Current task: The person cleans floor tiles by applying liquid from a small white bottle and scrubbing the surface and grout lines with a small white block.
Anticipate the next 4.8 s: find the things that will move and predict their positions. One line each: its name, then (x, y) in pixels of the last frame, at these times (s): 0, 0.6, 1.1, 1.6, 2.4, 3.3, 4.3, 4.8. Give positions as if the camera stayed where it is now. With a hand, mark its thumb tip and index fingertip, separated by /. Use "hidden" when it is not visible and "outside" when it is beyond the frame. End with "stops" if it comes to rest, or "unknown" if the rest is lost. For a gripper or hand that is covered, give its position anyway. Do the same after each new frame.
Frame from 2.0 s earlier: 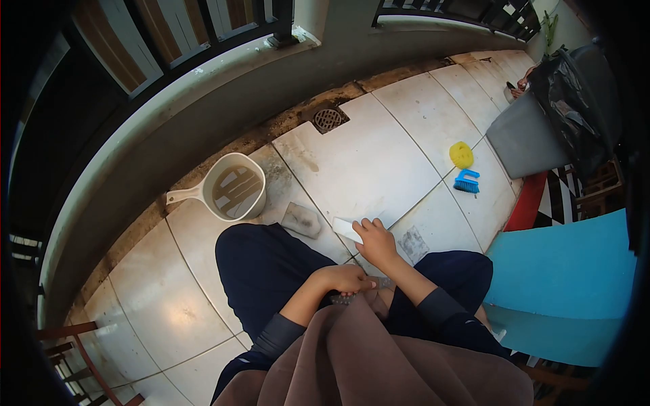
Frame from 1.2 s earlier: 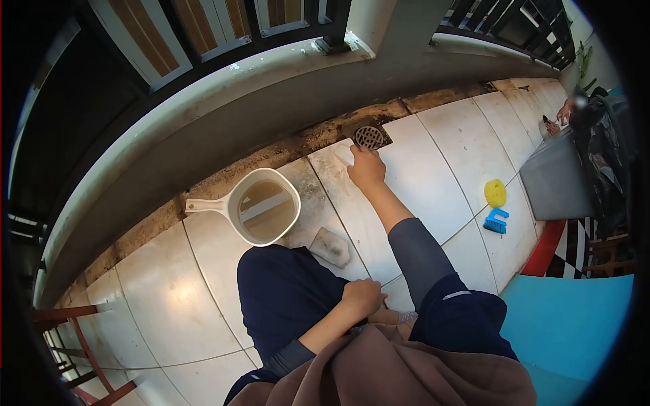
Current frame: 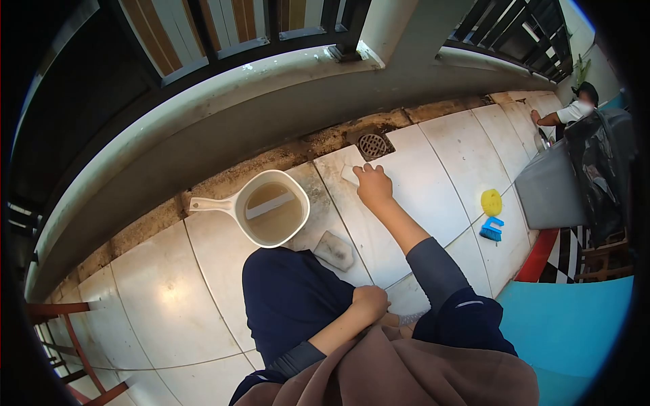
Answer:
small white scrubbing block: (353, 177) (346, 173) (353, 202) (341, 189) (348, 206) (346, 198) (349, 209) (350, 208)
right hand: (365, 182)/(359, 173) (357, 176)/(352, 167) (363, 215)/(360, 199) (351, 188)/(345, 186) (356, 209)/(352, 208) (352, 199)/(349, 198) (358, 209)/(354, 207) (355, 210)/(352, 209)

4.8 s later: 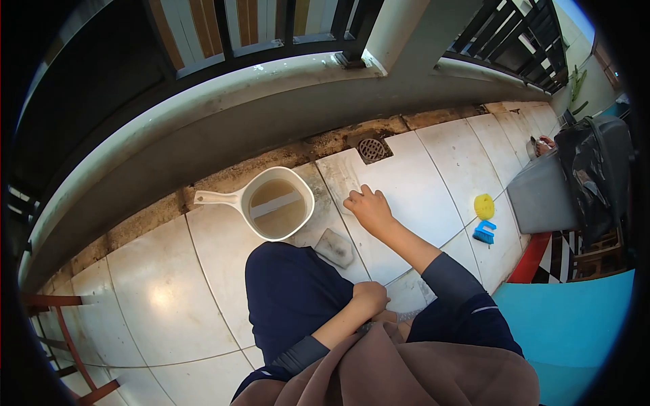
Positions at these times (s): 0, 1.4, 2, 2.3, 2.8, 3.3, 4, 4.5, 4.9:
small white scrubbing block: (351, 206) (357, 226) (351, 201) (335, 175) (324, 160) (325, 163) (385, 213) (364, 199) (347, 164)
left hand: (387, 302)/(375, 301) (388, 301)/(376, 300) (388, 301)/(375, 301) (388, 300)/(375, 301) (389, 300)/(375, 300) (390, 302)/(376, 301) (392, 303)/(373, 298) (385, 258)/(366, 264) (375, 255)/(371, 258)
right hand: (356, 208)/(354, 207) (367, 224)/(363, 222) (359, 201)/(355, 200) (340, 172)/(336, 170) (328, 156)/(322, 154) (331, 160)/(325, 158) (388, 212)/(391, 208) (366, 209)/(372, 194) (348, 176)/(356, 164)

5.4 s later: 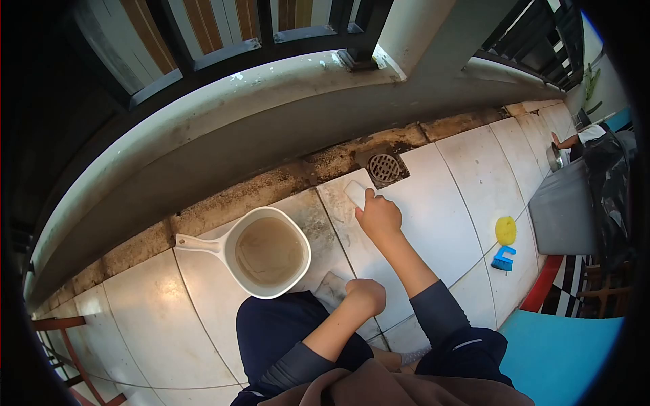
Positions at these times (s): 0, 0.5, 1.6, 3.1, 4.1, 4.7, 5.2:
small white scrubbing block: (359, 196) (361, 191) (360, 210) (367, 244) (353, 183) (358, 205) (362, 243)
right hand: (359, 211)/(372, 199) (363, 206)/(375, 194) (362, 226)/(373, 213) (373, 261)/(383, 242) (358, 197)/(367, 186) (365, 218)/(372, 206) (367, 259)/(377, 242)

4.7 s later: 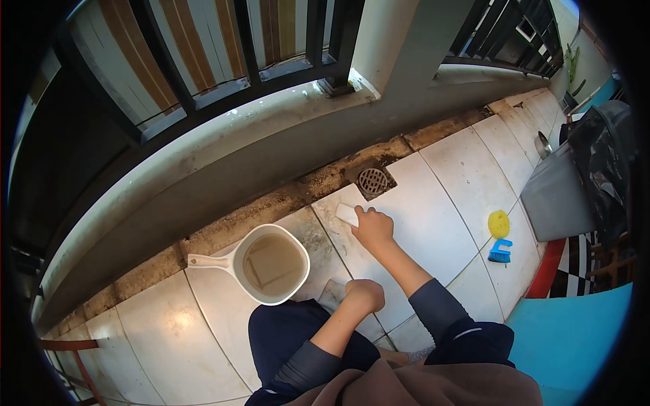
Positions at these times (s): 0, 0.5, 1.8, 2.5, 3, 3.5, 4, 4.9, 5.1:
small white scrubbing block: (349, 216) (357, 250) (342, 238) (344, 240) (334, 220) (320, 200) (328, 196) (327, 196) (321, 201)
right hand: (358, 228)/(363, 216) (363, 264)/(370, 248) (353, 248)/(355, 233) (353, 254)/(358, 238) (344, 231)/(347, 219) (331, 212)/(333, 197) (339, 200)/(339, 194) (336, 201)/(336, 194) (335, 204)/(334, 197)

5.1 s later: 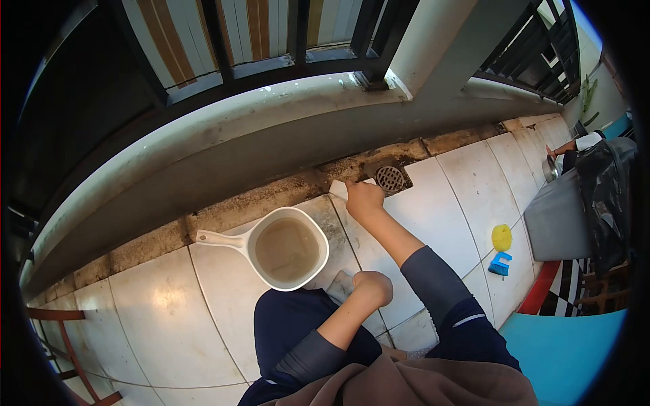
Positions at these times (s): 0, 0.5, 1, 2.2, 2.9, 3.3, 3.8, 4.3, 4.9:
small white scrubbing block: (341, 191) (349, 184) (342, 189) (346, 195) (354, 208) (359, 215) (360, 218) (359, 213) (361, 221)
right hand: (355, 196)/(354, 189) (360, 187)/(360, 181) (358, 193)/(357, 185) (362, 198)/(362, 189) (368, 216)/(368, 205) (374, 220)/(371, 211) (375, 218)/(370, 210) (373, 212)/(370, 208) (376, 220)/(373, 216)

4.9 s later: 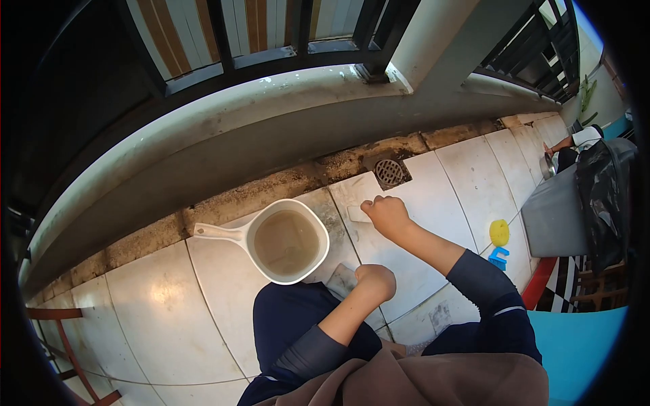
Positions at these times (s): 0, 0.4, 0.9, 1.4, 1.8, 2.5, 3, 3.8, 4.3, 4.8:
small white scrubbing block: (361, 214) (345, 191) (340, 191) (341, 193) (357, 227) (357, 217) (358, 208) (369, 248) (371, 245) (368, 241)
right hand: (376, 212)/(373, 209) (360, 191)/(355, 186) (352, 189)/(349, 185) (354, 191)/(352, 186) (372, 225)/(369, 218) (374, 216)/(370, 208) (373, 211)/(369, 202) (386, 248)/(382, 239) stops

